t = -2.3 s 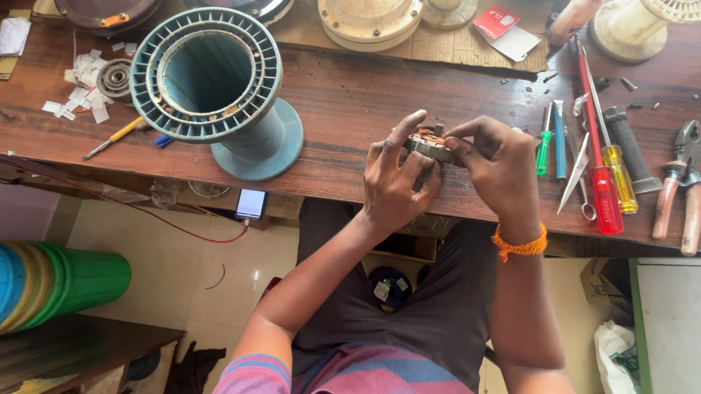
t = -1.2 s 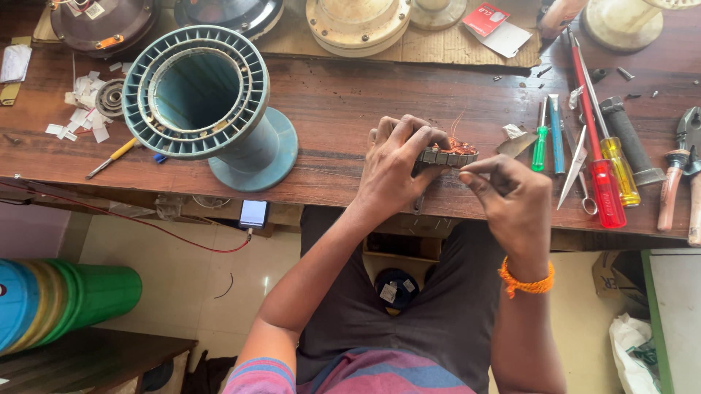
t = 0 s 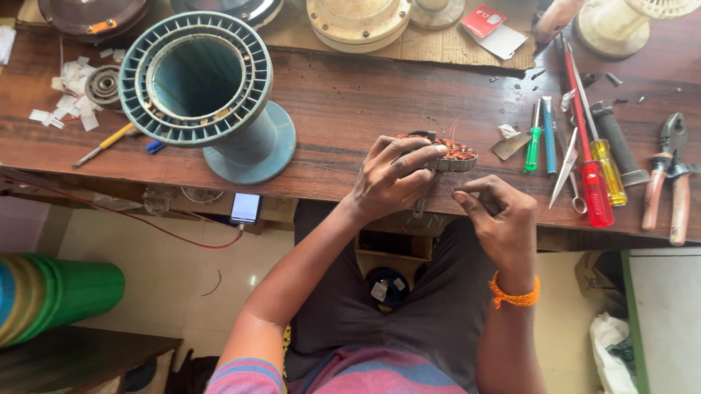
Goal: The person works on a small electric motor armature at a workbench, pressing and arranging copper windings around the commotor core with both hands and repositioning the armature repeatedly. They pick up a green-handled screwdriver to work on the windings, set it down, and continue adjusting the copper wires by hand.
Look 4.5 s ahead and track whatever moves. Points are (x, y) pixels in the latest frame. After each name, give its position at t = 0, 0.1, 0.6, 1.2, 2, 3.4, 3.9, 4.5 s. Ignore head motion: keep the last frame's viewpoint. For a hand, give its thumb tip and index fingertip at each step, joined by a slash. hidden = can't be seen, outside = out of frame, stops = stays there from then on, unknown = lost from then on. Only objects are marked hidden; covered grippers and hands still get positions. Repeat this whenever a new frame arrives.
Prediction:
motor armature with copper windings: (446, 154) (444, 156) (443, 156) (444, 158) (444, 157) (436, 134) stops
green-handled screwdriver: (533, 140) (533, 140) (533, 140) (533, 140) (533, 140) (622, 159) (532, 159) (533, 166)
left hand: (432, 176)/(422, 178) (435, 178)/(421, 178) (444, 182)/(429, 174) (439, 178)/(437, 161) (426, 178)/(443, 153) (415, 175)/(416, 158) (431, 186)/(438, 148) (427, 191)/(431, 148)
right hand: (458, 191)/(462, 190) (462, 186)/(467, 181) (453, 134)/(456, 131) (465, 173)/(473, 170) (435, 188)/(440, 187) (662, 181)/(666, 175) (557, 185)/(593, 175) (558, 194)/(586, 185)

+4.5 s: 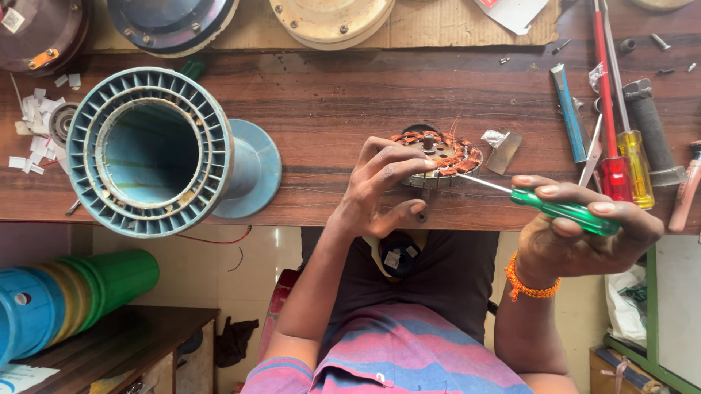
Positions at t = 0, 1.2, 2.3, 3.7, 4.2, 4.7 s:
green-handled screwdriver: (542, 204) (510, 203) (490, 172) (477, 148) stops
blue and silver ballpoint pen: hidden hidden hidden (50, 275) (396, 267) (456, 246)
blue pen cap: hidden hidden hidden (19, 255) (361, 273) (317, 286)
left hand: (428, 207)/(429, 164) (441, 187)/(456, 158) (348, 180)/(344, 157) (71, 290)/(71, 281) (377, 291)/(367, 269) (327, 298)/(335, 287)
right hand: (571, 225)/(605, 205) (474, 182)/(492, 176) (498, 184)/(507, 164) (497, 215)/(502, 216) (371, 275)/(344, 235) (578, 377)/(553, 355)

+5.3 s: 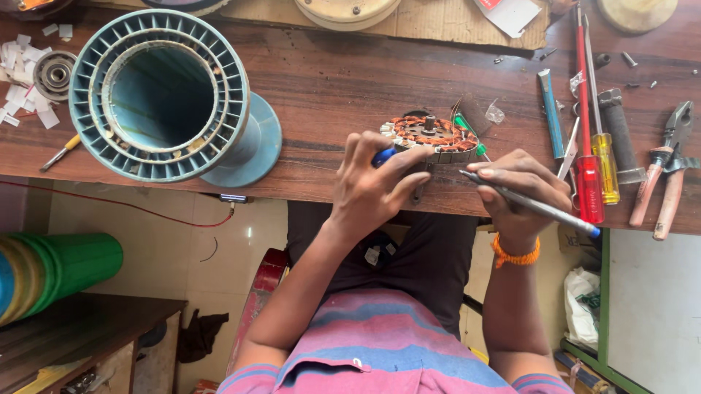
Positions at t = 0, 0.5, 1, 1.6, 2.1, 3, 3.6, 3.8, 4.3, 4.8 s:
blue and silver ballpoint pen: (530, 204) (515, 181) (514, 180) (512, 173) (526, 172) (429, 183) (425, 209) (401, 204) (301, 110) (326, 126)
blue pen cap: (383, 156) (391, 149) (390, 150) (392, 148) (396, 143) (371, 179) (384, 197) (362, 196) (281, 131) (307, 149)
left hand: (424, 176)/(425, 149) (432, 172)/(435, 143) (434, 170)/(434, 143) (434, 169)/(436, 143) (437, 167)/(440, 138) (363, 157)/(375, 148) (379, 170)/(392, 155) (356, 177)/(372, 160) (282, 132)/(282, 118) (379, 178)/(387, 169)
right hand: (474, 182)/(484, 165) (454, 175)/(461, 159) (450, 173)/(460, 160) (452, 171)/(461, 152) (463, 173)/(469, 160) (389, 189)/(398, 172) (408, 204)/(415, 195) (401, 214)/(403, 200) (479, 181)/(474, 177) (434, 170)/(434, 175)

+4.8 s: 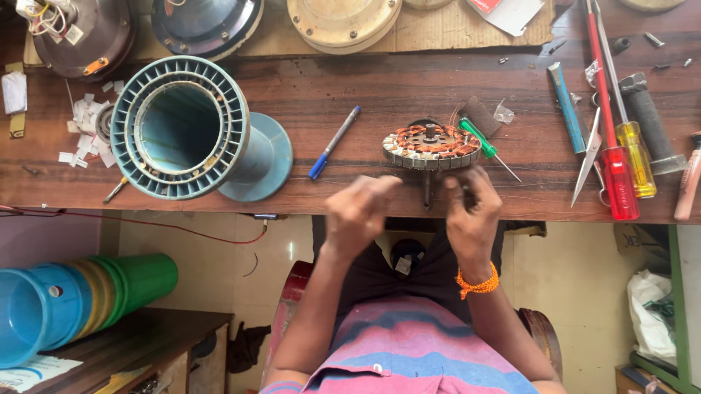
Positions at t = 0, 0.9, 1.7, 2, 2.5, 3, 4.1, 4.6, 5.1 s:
left hand: (390, 188)/(396, 179) (446, 173)/(435, 176) (448, 173)/(463, 140) (449, 171)/(462, 143) (434, 169)/(451, 155) (437, 169)/(429, 170) (450, 168)/(452, 140) (444, 166)/(451, 136) (433, 161)/(451, 143)
right hand: (447, 176)/(448, 181) (447, 142)/(450, 133) (475, 149)/(482, 141) (464, 172)/(469, 168) (445, 177)/(445, 173) (452, 192)/(456, 190) (479, 164)/(484, 159) (454, 173)/(456, 166) (440, 175)/(442, 169)

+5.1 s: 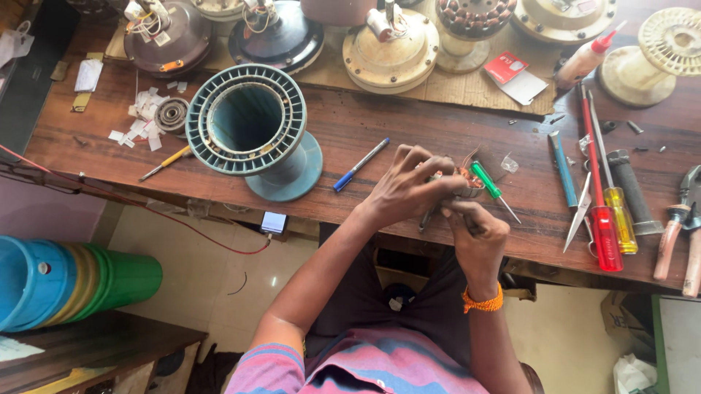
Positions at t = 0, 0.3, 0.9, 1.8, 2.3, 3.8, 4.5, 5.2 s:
left hand: (444, 196)/(463, 181) (446, 205)/(459, 204) (437, 200)/(433, 198) (441, 194)/(434, 193) (451, 202)/(462, 176) (447, 201)/(457, 179) (454, 209)/(454, 205) (444, 201)/(433, 202)
right hand: (448, 210)/(450, 205) (450, 219)/(453, 218) (464, 209)/(468, 205) (467, 162)/(468, 158) (497, 177)/(497, 171) (449, 216)/(450, 210) (451, 223)/(454, 219) (457, 225)/(462, 228)

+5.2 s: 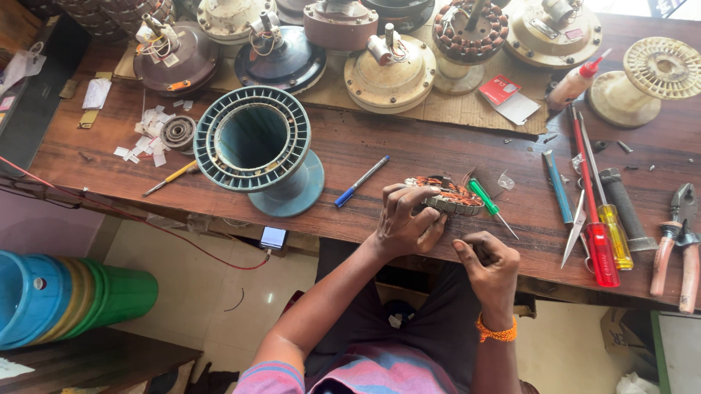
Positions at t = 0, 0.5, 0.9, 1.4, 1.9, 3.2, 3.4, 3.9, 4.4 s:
motor armature with copper windings: (446, 195) (445, 195) (446, 194) (446, 195) (445, 195) (455, 199) stops
left hand: (443, 217)/(433, 218) (443, 212)/(434, 213) (441, 211)/(434, 212) (442, 213)/(434, 214) (441, 212)/(434, 213) (459, 222)/(464, 198) (459, 223)/(466, 198) (453, 224)/(457, 195) (446, 218)/(454, 196)
right hand: (456, 241)/(461, 244) (465, 238)/(464, 234) (454, 244)/(449, 240) (453, 245)/(448, 237) (452, 239)/(452, 236) (477, 184)/(478, 181) (488, 201)/(493, 197) (470, 227)/(473, 222) (450, 230)/(454, 230)

